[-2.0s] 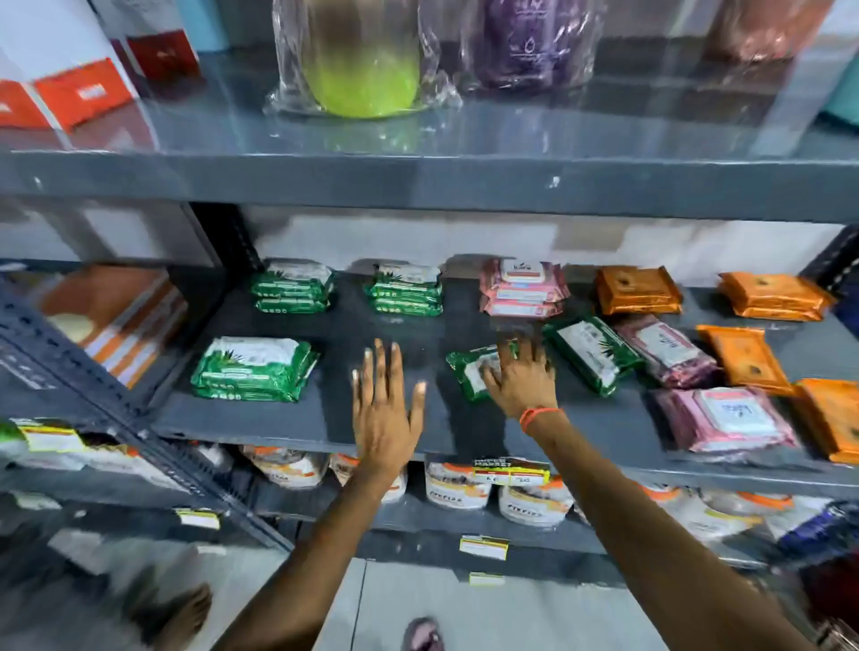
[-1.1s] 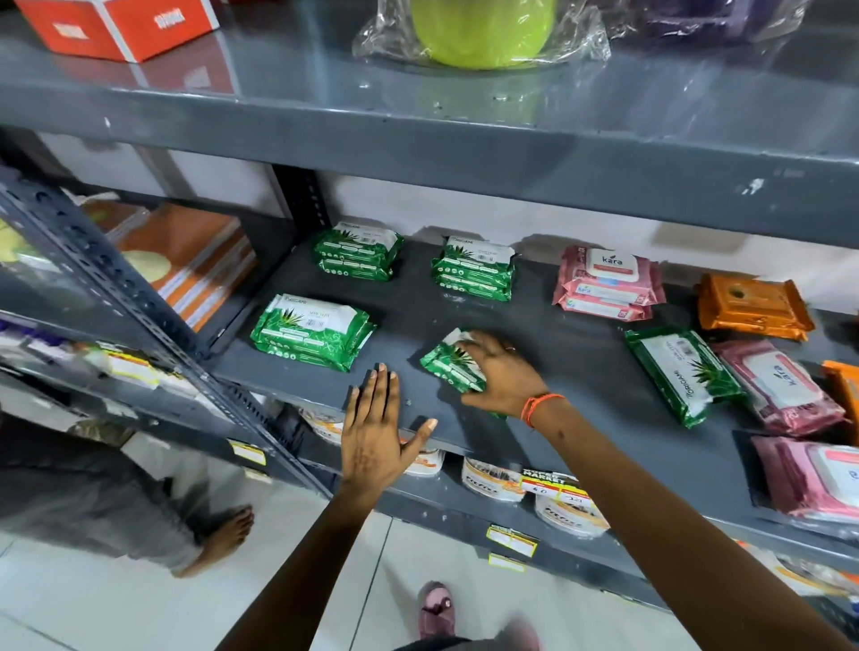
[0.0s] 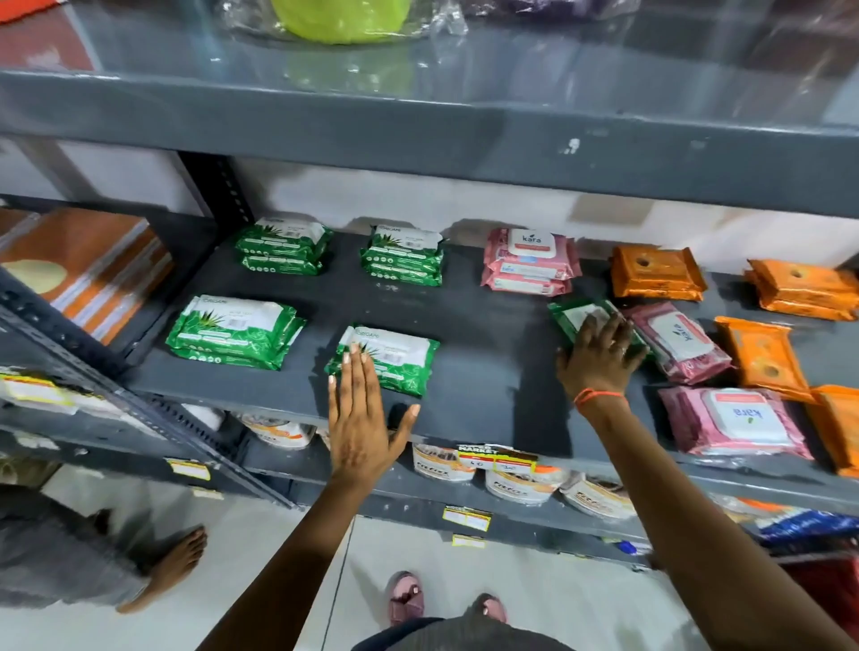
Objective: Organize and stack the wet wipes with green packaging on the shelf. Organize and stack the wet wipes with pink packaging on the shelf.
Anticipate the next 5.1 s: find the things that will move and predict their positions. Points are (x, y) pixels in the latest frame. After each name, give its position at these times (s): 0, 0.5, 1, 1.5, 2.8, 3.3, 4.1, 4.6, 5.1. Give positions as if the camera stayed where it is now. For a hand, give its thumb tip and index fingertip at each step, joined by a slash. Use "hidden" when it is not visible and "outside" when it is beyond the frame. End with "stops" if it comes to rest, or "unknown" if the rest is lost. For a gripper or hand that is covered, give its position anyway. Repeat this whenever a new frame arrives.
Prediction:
green wet wipes pack: (597, 330) (583, 331) (521, 340) (468, 333) (376, 347) (387, 348) stops
pink wet wipes pack: (678, 342) (678, 342) (678, 342) (678, 342) (678, 342) (678, 342) (559, 348) (540, 378) (548, 376)
left hand: (414, 401)/(360, 356) (404, 401)/(348, 362) (402, 401)/(349, 362) (375, 397)/(318, 367) (359, 332)/(345, 313) (384, 327)/(353, 301) (492, 391)/(457, 372) (486, 404)/(454, 388) (499, 420)/(460, 388)
right hand: (565, 350)/(596, 319) (556, 356)/(592, 321) (547, 345)/(537, 314) (445, 357)/(462, 306) (406, 340)/(426, 318) (470, 321)/(495, 297) (539, 372)/(555, 324) (548, 401)/(541, 379) (518, 399)/(523, 335)

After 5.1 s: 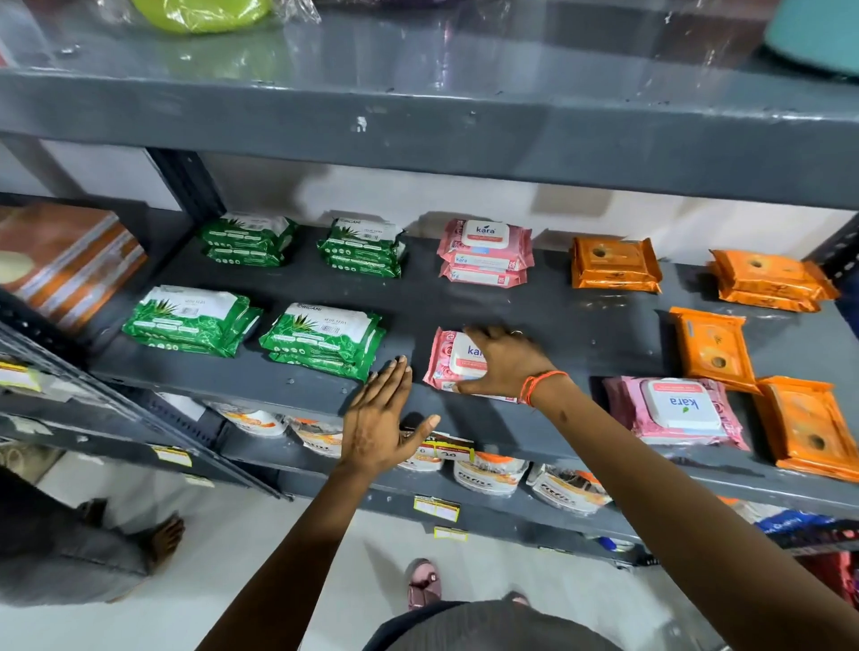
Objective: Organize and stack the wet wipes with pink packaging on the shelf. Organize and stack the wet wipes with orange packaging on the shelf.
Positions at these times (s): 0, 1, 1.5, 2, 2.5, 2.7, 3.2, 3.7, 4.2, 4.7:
pink wet wipes pack: (474, 362) (481, 375) (481, 375) (481, 375) (481, 375) (481, 375) (481, 379) (477, 378) (485, 377) (485, 377)
pink wet wipes pack: (674, 411) (598, 376) (593, 376) (488, 343) (473, 345) (474, 346) (481, 345) stops
orange wet wipes pack: (714, 349) (714, 349) (714, 349) (714, 349) (714, 349) (714, 349) (714, 349) (714, 349) (714, 349) (699, 361)
left hand: (434, 407)/(406, 376) (479, 407)/(435, 357) (465, 405)/(419, 357) (464, 403)/(418, 359) (459, 403)/(415, 359) (454, 394)/(409, 353) (454, 335)/(442, 314) (454, 335)/(445, 319) (466, 339)/(429, 312) (609, 418)/(569, 390)
right hand: (456, 386)/(469, 324) (582, 364)/(563, 358) (534, 373)/(580, 348) (519, 345)/(522, 310) (482, 374)/(489, 314) (489, 367)/(504, 316) (497, 331)/(527, 304) (499, 330)/(524, 303) (567, 326)/(601, 297) (644, 378)/(662, 370)

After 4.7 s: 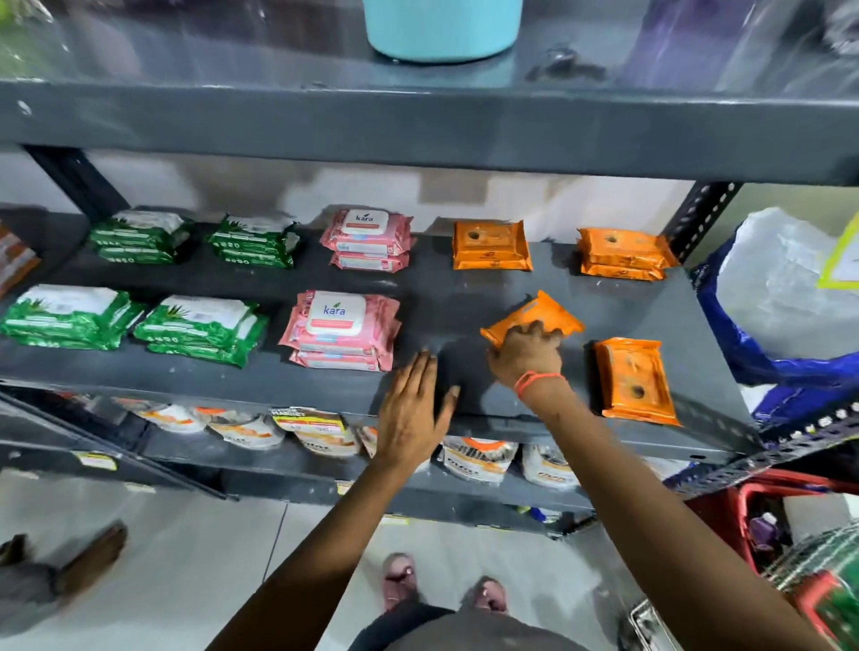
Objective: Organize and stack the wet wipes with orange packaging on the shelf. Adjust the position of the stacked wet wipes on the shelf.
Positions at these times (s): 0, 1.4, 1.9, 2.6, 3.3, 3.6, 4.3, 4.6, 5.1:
orange wet wipes pack: (532, 326) (492, 364) (492, 364) (492, 364) (492, 364) (492, 364) (495, 366) (504, 368) (504, 368)
orange wet wipes pack: (636, 381) (594, 350) (511, 345) (498, 342) (501, 345) (502, 346) (495, 342) (505, 346) (505, 346)
left hand: (452, 383)/(431, 362) (456, 397)/(428, 369) (453, 397)/(427, 369) (453, 398)/(427, 370) (455, 398)/(428, 369) (454, 376)/(436, 350) (457, 336)/(449, 328) (407, 314)/(389, 292) (310, 315)/(308, 323)
right hand: (498, 347)/(519, 340) (570, 356)/(618, 308) (503, 371)/(517, 351) (471, 358)/(475, 313) unknown

